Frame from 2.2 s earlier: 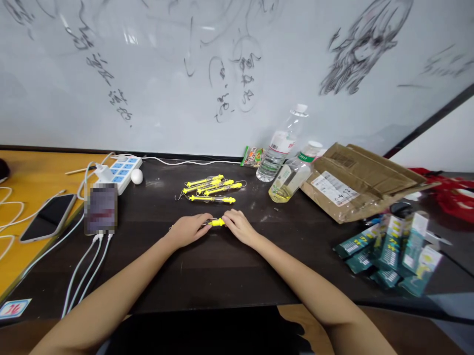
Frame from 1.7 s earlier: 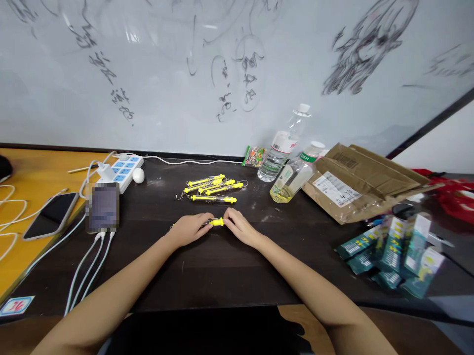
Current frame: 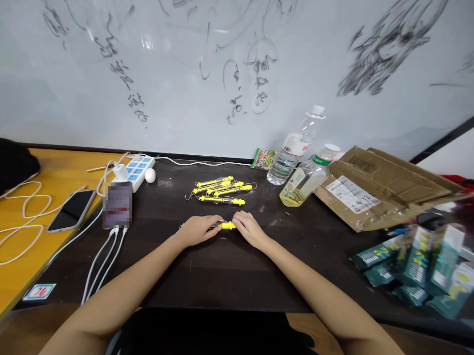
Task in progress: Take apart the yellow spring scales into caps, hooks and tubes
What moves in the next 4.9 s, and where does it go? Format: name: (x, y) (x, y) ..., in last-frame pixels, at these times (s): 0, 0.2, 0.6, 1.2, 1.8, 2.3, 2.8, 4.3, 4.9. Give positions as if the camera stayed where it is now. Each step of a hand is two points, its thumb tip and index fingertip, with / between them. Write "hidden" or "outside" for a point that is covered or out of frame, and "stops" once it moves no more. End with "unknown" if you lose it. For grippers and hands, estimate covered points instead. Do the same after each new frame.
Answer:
right hand: (232, 219)/(235, 228) (231, 221)/(235, 230) (231, 221)/(233, 228) (231, 222)/(234, 229) (230, 221)/(236, 229) (231, 227)/(231, 224) (230, 223)/(232, 223) (233, 220)/(232, 222) (233, 220)/(230, 217)

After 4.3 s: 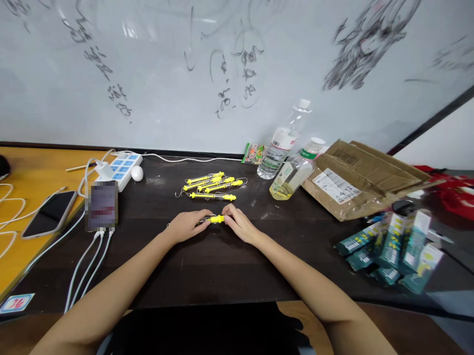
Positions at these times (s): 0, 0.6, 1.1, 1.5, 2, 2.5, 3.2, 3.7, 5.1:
small round yellow knob: hidden hidden hidden hidden hidden hidden (225, 218) (225, 218) (244, 211)
right hand: (224, 217)/(223, 218) (224, 216)/(221, 213) (221, 221)/(222, 218) (222, 217)/(225, 224) (222, 216)/(227, 224) (222, 216)/(226, 225) (221, 221)/(224, 221) (222, 222)/(224, 220) (241, 210)/(247, 209)

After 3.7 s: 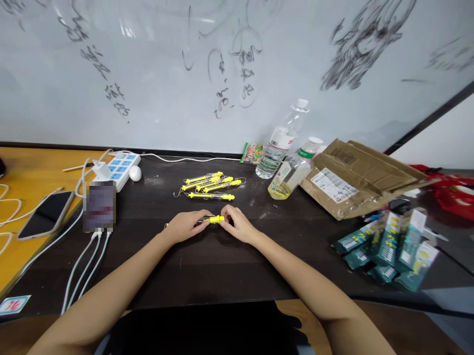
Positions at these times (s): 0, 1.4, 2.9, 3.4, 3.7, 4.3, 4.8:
yellow spring scale: (207, 220) (204, 220) (199, 231) (197, 231) (196, 231) (192, 233) (196, 237)
small round yellow knob: (223, 218) (242, 210) stops
left hand: (207, 223)/(212, 217) (207, 222)/(212, 217) (211, 222)/(216, 210) (212, 221)/(215, 210) (213, 220)/(215, 211) (210, 213)/(215, 207) (213, 217)/(217, 212)
right hand: (220, 221)/(223, 219) (239, 209)/(245, 208) (223, 213)/(226, 211) (215, 221)/(218, 226) (215, 222)/(219, 228) (221, 217)/(220, 224) (215, 218)/(215, 216)

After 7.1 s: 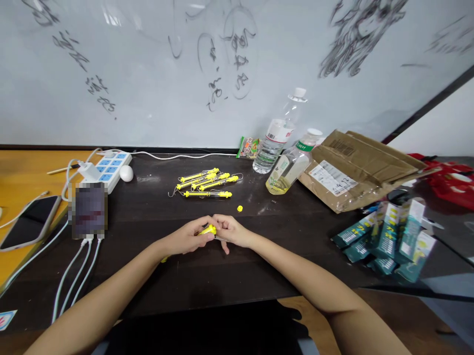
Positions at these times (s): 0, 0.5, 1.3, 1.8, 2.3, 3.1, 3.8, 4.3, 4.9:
yellow spring scale: (201, 234) (201, 233) (181, 236) (182, 234) (186, 224) (203, 245) (196, 228) stops
metal wire hanging loop: hidden hidden (217, 226) (208, 226) (199, 232) hidden hidden (184, 211) (184, 211)
yellow end cap: hidden hidden hidden hidden hidden (218, 249) (210, 228) (213, 224) (217, 224)
left hand: (214, 234)/(218, 230) (217, 233)/(221, 230) (201, 210)/(209, 208) (200, 211)/(199, 211) (199, 209)/(203, 203) (213, 240)/(217, 233) (204, 221)/(203, 218) (208, 229)/(214, 220) (207, 229)/(215, 220)
right hand: (212, 232)/(214, 232) (212, 225)/(211, 227) (215, 221)/(210, 222) (213, 227)/(202, 218) (208, 248)/(197, 228) (223, 209)/(220, 216) (212, 232)/(212, 226) (213, 229)/(215, 223) (218, 227)/(218, 222)

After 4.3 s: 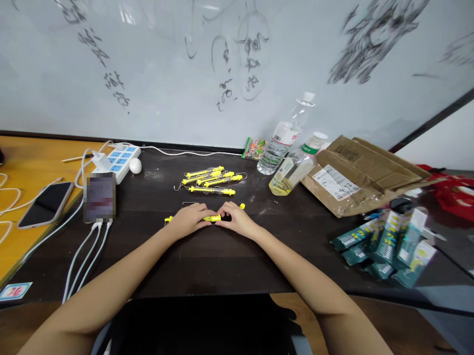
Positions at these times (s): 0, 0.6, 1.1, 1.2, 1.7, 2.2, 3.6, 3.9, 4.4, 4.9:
yellow end cap: (216, 218) (220, 218) (223, 210) (226, 204) (248, 196) stops
left hand: (211, 223)/(217, 215) (209, 223)/(218, 215) (208, 217)/(214, 209) (208, 216)/(213, 208) (207, 215)/(212, 206) (208, 217)/(213, 207) (206, 215)/(211, 206) (207, 217)/(212, 209) (208, 217)/(213, 206) (211, 219)/(214, 205)
right hand: (216, 223)/(218, 218) (221, 222)/(220, 217) (221, 214)/(221, 208) (225, 208)/(225, 203) (246, 199)/(244, 194) (220, 216)/(216, 211) (235, 202)/(234, 202) (242, 199)/(240, 201) (237, 198)/(236, 199) (218, 218)/(218, 210)

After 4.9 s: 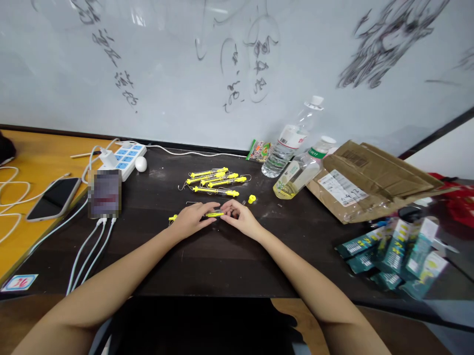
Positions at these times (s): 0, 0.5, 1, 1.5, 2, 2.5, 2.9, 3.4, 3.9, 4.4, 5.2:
yellow spring scale: (202, 216) (213, 209) (212, 214) (217, 217) (221, 213) (223, 213) (225, 216) (223, 218) (228, 219) (220, 216) (217, 211)
clear plastic tube: (215, 214) (227, 201) (227, 194) (235, 201) (240, 196) (238, 197) (237, 195) (240, 197) (244, 197) (255, 190) (260, 190)
left hand: (214, 219)/(218, 205) (215, 214)/(218, 212) (215, 209)/(220, 213) (214, 221)/(221, 210) (218, 219)/(220, 207) (222, 216)/(220, 229) (226, 220)/(230, 227) (222, 218)/(231, 224) (225, 223)/(235, 227) (221, 215)/(227, 222) (221, 213)/(223, 217)
right hand: (221, 218)/(221, 211) (241, 194)/(242, 193) (225, 210)/(219, 206) (225, 209)/(222, 209) (234, 199)/(229, 202) (230, 204)/(225, 205) (232, 201)/(227, 208) (235, 201)/(230, 208) (238, 204)/(232, 212) (259, 185)/(253, 191) (263, 192)/(266, 188)

